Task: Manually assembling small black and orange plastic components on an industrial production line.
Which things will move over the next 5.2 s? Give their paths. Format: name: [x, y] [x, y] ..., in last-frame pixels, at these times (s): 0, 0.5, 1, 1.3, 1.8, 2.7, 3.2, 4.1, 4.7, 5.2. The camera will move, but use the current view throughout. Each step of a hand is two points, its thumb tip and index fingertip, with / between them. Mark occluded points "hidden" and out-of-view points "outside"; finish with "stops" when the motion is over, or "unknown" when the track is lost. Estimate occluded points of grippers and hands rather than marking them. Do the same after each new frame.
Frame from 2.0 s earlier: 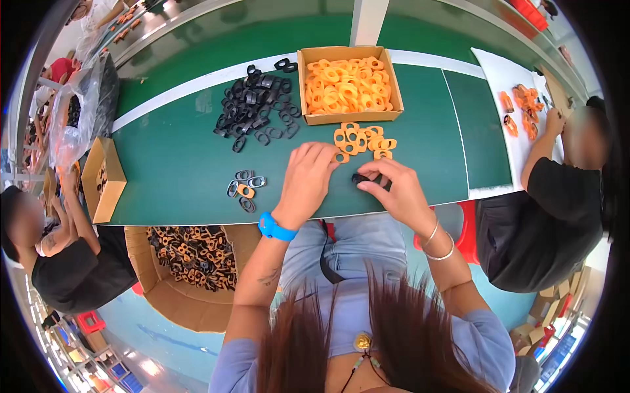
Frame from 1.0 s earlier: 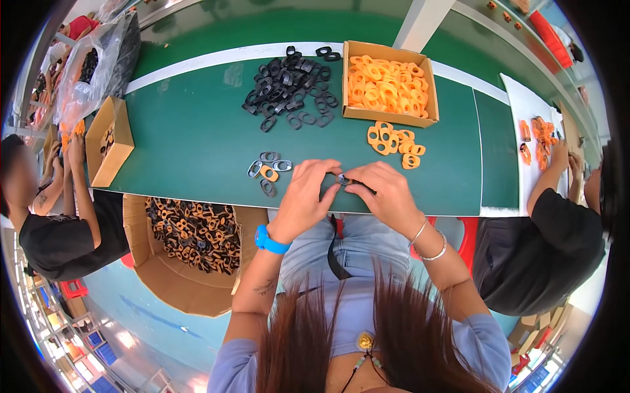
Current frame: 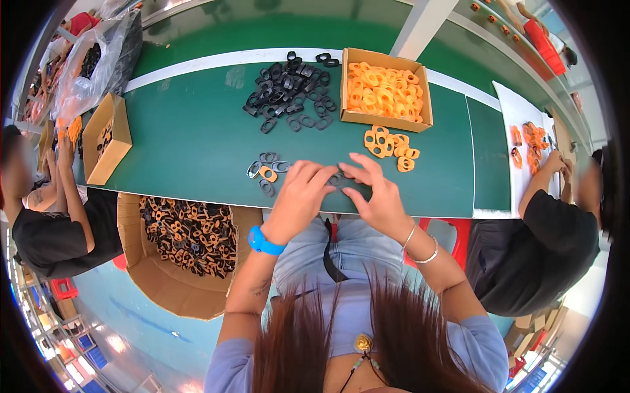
black oval plastic shell: [338, 180] [267, 165] [277, 164] stops
orange oval plastic insert: hidden [356, 148] [333, 169] [319, 170] [297, 173] [297, 173] [297, 173] [297, 173] [297, 173] [302, 171]
orange oval plastic insert: hidden hidden [373, 147] [341, 170] [342, 173] [342, 179] [341, 181] hidden hidden hidden
black oval plastic shell: hidden hidden hidden hidden hidden [368, 173] [359, 179] [334, 181] [219, 166] [216, 173]
left hand: [331, 192]/[336, 172] [275, 175]/[286, 159] [333, 181]/[337, 153] [313, 178]/[321, 156] [343, 196]/[343, 183] [334, 192]/[340, 177] [332, 189]/[336, 173] [330, 193]/[332, 165] [222, 172]/[216, 156] [300, 184]/[302, 172]
right hand: [345, 189]/[345, 173] [360, 147]/[363, 141] [375, 149]/[374, 137] [346, 175]/[342, 164] [314, 128]/[311, 118] [364, 186]/[366, 167] [362, 189]/[359, 174] [345, 188]/[341, 174] [348, 159]/[342, 143] [352, 172]/[351, 162]

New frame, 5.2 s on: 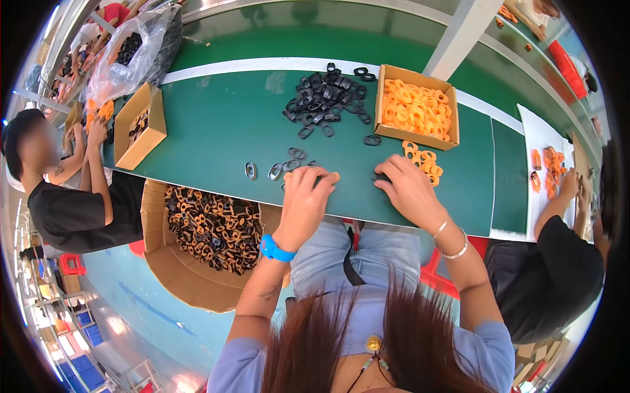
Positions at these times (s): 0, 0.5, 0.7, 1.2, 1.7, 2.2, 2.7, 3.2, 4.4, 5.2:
orange oval plastic insert: [335, 177] [337, 180] [337, 180] [337, 180] [337, 180] [337, 180] [370, 187] hidden hidden hidden
black oval plastic shell: [379, 177] [399, 179] [392, 178] [402, 171] [396, 177] [400, 176] [400, 187] [365, 188] [367, 187] [373, 198]
assembled orange and black piece: [292, 180] [292, 181] [292, 181] [276, 168] [228, 157] [238, 154] stops
left hand: [331, 190]/[334, 178] [316, 186]/[311, 173] [298, 189]/[291, 177] [264, 170]/[273, 164] [231, 163]/[224, 156] [331, 191]/[329, 174] [357, 195]/[361, 181] [358, 198]/[359, 176] [364, 197]/[363, 180] [370, 203]/[368, 195]
right hand: [381, 183]/[381, 174] [406, 169]/[407, 167] [397, 174]/[398, 167] [408, 171]/[406, 168] [400, 180]/[400, 173] [403, 185]/[402, 175] [401, 194]/[402, 182] [371, 196]/[367, 181] [373, 195]/[372, 183] [382, 198]/[382, 192]

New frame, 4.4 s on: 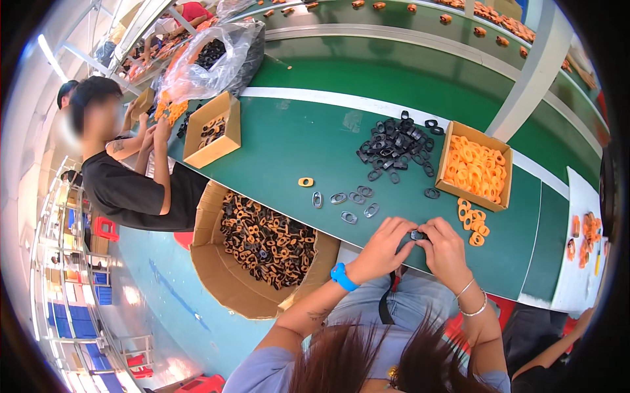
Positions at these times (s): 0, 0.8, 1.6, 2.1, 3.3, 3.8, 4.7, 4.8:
orange oval plastic insert: hidden hidden [426, 242] [593, 195] [570, 208] [561, 209] stops
black oval plastic shell: [417, 235] [421, 245] [427, 244] [591, 203] [565, 212] [557, 212] stops
left hand: [412, 243]/[415, 227] [417, 250]/[417, 242] [425, 249]/[418, 233] [513, 335]/[520, 315] [504, 341]/[511, 330] [503, 334]/[508, 323] [503, 338]/[511, 326] [503, 342]/[511, 329]
right hand: [421, 243]/[422, 231] [428, 247]/[429, 241] [436, 246]/[438, 240] [595, 212]/[603, 200] [574, 219]/[581, 208] [566, 217]/[572, 208] stops

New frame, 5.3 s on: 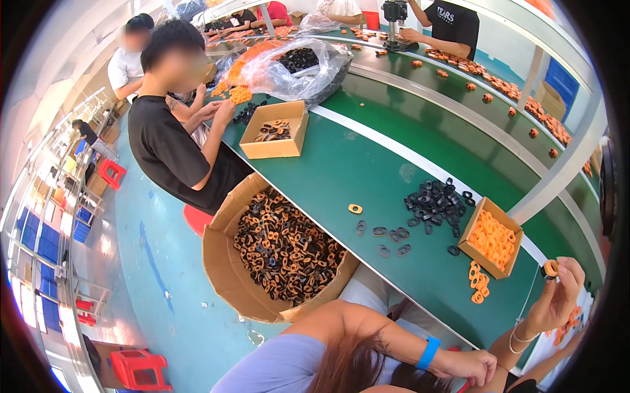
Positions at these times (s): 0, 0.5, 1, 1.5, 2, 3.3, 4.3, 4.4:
orange oval plastic insert: [551, 267] [537, 254] [541, 252] [538, 253] [546, 268] [383, 261] hidden hidden
black oval plastic shell: [547, 272] [533, 260] [537, 257] [533, 259] [541, 272] [381, 265] hidden hidden
bunch of assembled black pieces: [390, 237] [390, 237] [390, 237] [390, 237] [390, 237] [390, 237] [373, 230] [375, 231]
left hand: [479, 385]/[486, 378] [479, 381]/[490, 370] [491, 382]/[500, 375] [488, 374]/[495, 365] [486, 374]/[493, 365] [373, 265]/[375, 256] [356, 240]/[364, 209] [358, 237]/[365, 212]
right hand: [553, 279]/[559, 270] [544, 264]/[549, 252] [547, 262]/[551, 251] [545, 262]/[550, 253] [552, 278]/[557, 268] [399, 280]/[399, 268] [373, 249]/[392, 206] [376, 253]/[396, 213]

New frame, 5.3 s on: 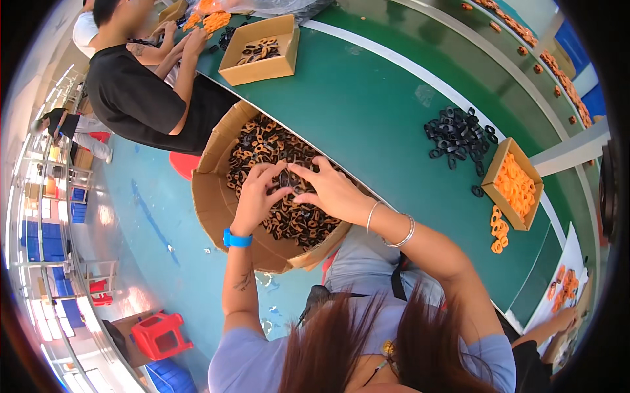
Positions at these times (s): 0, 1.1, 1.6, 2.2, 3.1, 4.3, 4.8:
black oval plastic shell: hidden [428, 171] [433, 199] [425, 216] [428, 221] [433, 216] [433, 218]
orange oval plastic insert: hidden [499, 217] [494, 211] [492, 212] [465, 234] [462, 234] [464, 228]
left hand: [290, 190]/[288, 170] [419, 175]/[425, 170] [426, 206]/[429, 198] [420, 222]/[422, 213] [425, 218]/[430, 212] [427, 226]/[437, 207] [429, 228]/[437, 212]
right hand: [302, 196]/[298, 167] [493, 230]/[499, 226] [498, 220]/[500, 216] [491, 224]/[493, 223] [466, 242]/[469, 238] [458, 241]/[469, 227] [467, 230]/[471, 222]

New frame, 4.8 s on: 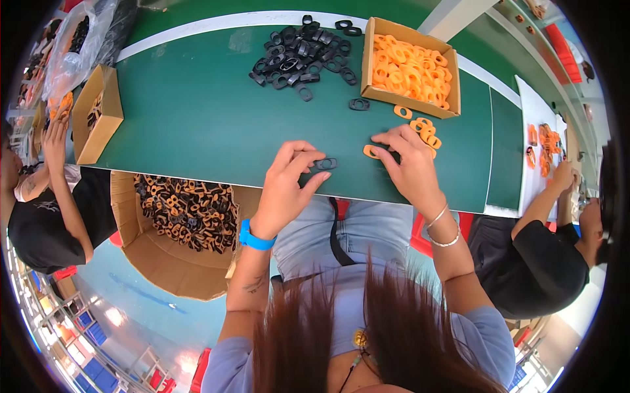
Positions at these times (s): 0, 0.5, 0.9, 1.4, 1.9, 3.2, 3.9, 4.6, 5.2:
black oval plastic shell: [325, 164] [312, 160] [337, 169] [371, 152] [335, 165] [334, 169] [178, 235] hidden hidden
orange oval plastic insert: [373, 151] [337, 169] [337, 168] [336, 166] [330, 166] [334, 164] hidden hidden hidden
black oval plastic shell: [358, 104] [358, 104] [358, 104] [358, 104] [358, 104] [358, 104] [362, 118] [365, 132] [365, 137]
left hand: [327, 177]/[324, 157] [309, 173]/[304, 155] [326, 177]/[324, 161] [326, 181]/[320, 165] [328, 182]/[324, 170] [327, 171]/[324, 162] [180, 232]/[162, 226] [193, 218]/[188, 211] [211, 213]/[207, 207]
right hand: [378, 152]/[378, 141] [346, 164]/[345, 159] [347, 167]/[342, 163] [377, 163]/[375, 153] [348, 176]/[344, 169] [344, 176]/[344, 167] [346, 124]/[339, 109] [362, 143]/[368, 115] [375, 142]/[383, 133]

